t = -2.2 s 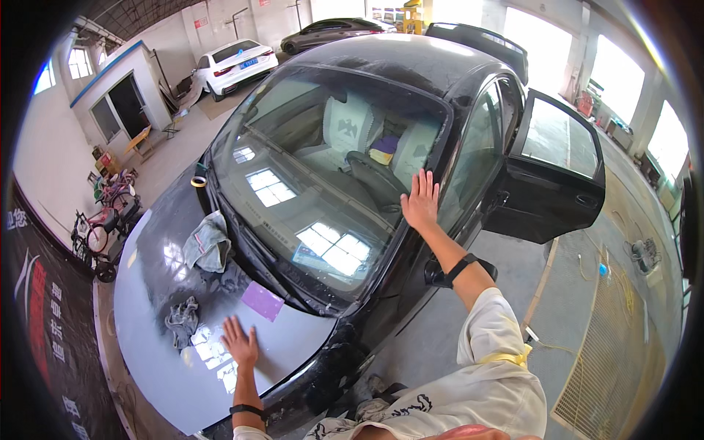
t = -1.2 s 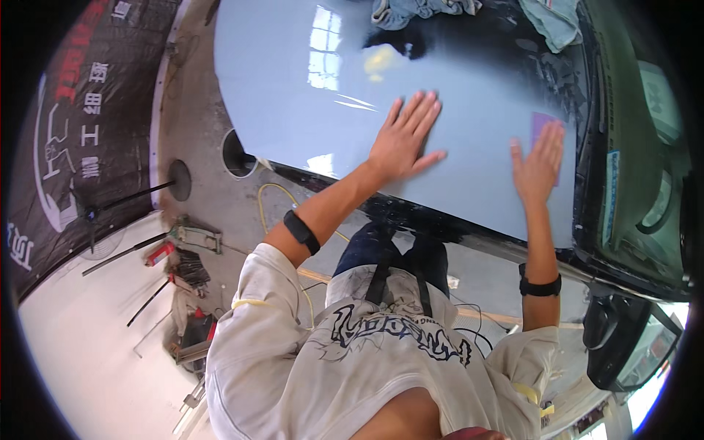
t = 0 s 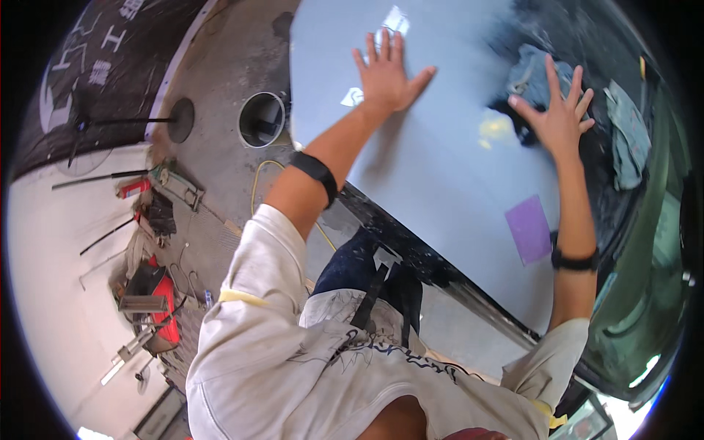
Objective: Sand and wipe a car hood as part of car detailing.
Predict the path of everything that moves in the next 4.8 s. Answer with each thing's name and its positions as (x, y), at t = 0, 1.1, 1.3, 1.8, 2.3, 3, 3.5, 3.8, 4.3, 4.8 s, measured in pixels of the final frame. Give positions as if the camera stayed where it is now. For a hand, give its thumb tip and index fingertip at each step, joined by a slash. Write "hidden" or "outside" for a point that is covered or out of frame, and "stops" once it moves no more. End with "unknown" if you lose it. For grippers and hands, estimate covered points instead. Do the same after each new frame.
purple sandpaper sheet: (529, 229) (529, 229) (529, 229) (535, 198) (425, 74) (436, 107) (415, 96) (355, 49) (389, 86) (352, 57)
blue-grey wet rag: (539, 77) (469, 66) (535, 75) (570, 101) (564, 101) (523, 75) stops
left hand: (434, 74)/(398, 32) (394, 81)/(366, 54) (470, 118)/(449, 76) (532, 217)/(551, 190) (411, 115)/(376, 81) (330, 28)/(304, 24) (333, 67)/(311, 52) unknown
right hand: (515, 104)/(546, 65) (457, 74)/(463, 63) (522, 74)/(533, 65) (559, 95)/(572, 87) (546, 89)/(565, 73) (428, 121)/(430, 84) (411, 104)/(401, 72) (350, 68)/(341, 36) (380, 104)/(370, 65) (348, 73)/(338, 42)

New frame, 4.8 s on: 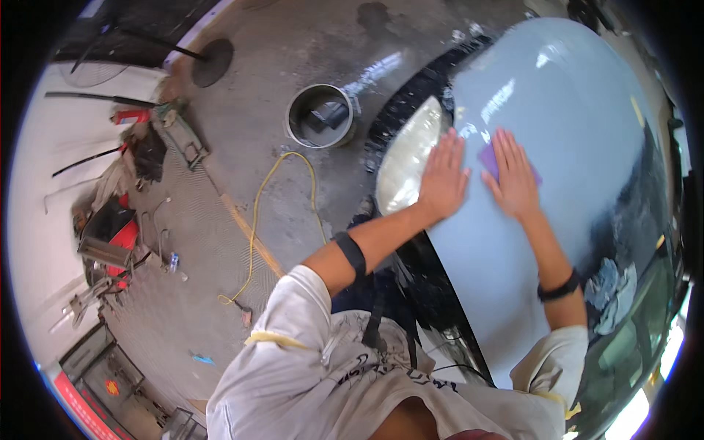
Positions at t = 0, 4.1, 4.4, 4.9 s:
purple sandpaper sheet: (506, 167) (504, 211) (527, 250) (535, 216)
left hand: (471, 170)/(460, 136) (473, 226)/(500, 230) (497, 271)/(523, 275) (503, 244)/(532, 241)
right hand: (488, 173)/(500, 137) (569, 306)/(585, 309) (572, 300)/(587, 303) (569, 306)/(584, 309)

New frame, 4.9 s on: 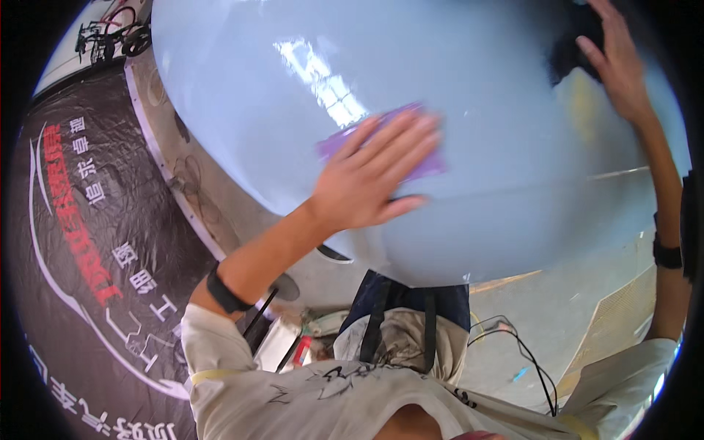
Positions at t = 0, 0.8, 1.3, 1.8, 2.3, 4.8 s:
purple sandpaper sheet: (383, 146) (437, 97) (425, 137) (419, 95) (409, 62) (400, 177)
left hand: (428, 197)/(435, 133) (489, 143)/(484, 67) (475, 165)/(476, 95) (470, 113)/(457, 40) (449, 53)/outside (439, 171)/(441, 120)

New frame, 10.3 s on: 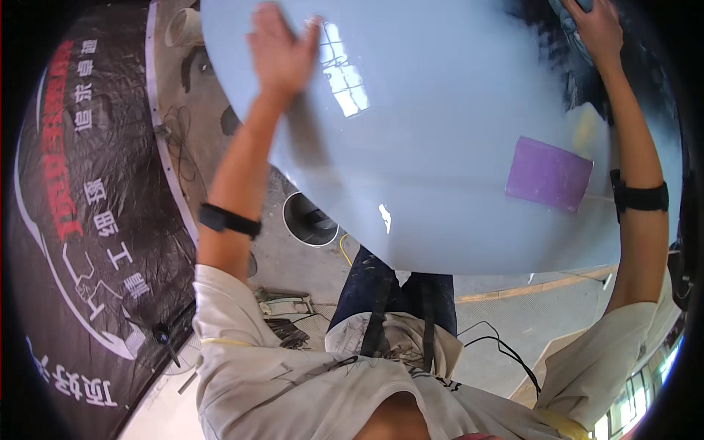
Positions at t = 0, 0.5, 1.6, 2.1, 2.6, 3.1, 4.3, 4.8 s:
purple sandpaper sheet: (549, 174) (549, 174) (612, 224) (636, 235) (575, 215) stops
blue-grey wet rag: (615, 56) (643, 95) (608, 35) (608, 35) hidden hidden (370, 178) (317, 210)
left hand: (314, 23)/(267, 6) (540, 143)/(534, 73) (645, 118)/(642, 71) (555, 245)/(584, 211) (373, 227)/(345, 194) (338, 241)/(318, 221) (440, 335)/(444, 336) (375, 304)/(376, 301)

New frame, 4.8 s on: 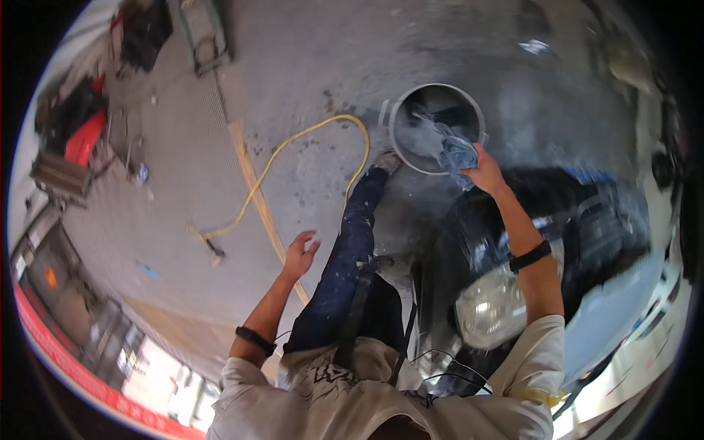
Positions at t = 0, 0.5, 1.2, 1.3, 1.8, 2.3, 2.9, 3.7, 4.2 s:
purple sandpaper sheet: (506, 406) (506, 406) (499, 408) (501, 407) (508, 409) (509, 412) (483, 419) (487, 419) (508, 407)
blue-grey wet rag: (458, 157) (549, 424) outside (497, 435) (495, 406) (518, 408) stops
left hand: (318, 242)/(314, 232) (489, 352)/(506, 346) (481, 384)/(497, 389) (486, 386)/(500, 391) (494, 393)/(512, 391) (489, 392)/(497, 397) (468, 399)/(478, 401) (466, 405)/(476, 401) (486, 390)/(497, 385)
right hand: (460, 171)/(469, 143) (543, 420)/(564, 416) outside (492, 433)/(509, 432) (494, 393)/(497, 399) (516, 405)/(525, 399) (472, 407)/(482, 409) (474, 404)/(491, 404) (494, 392)/(514, 387)

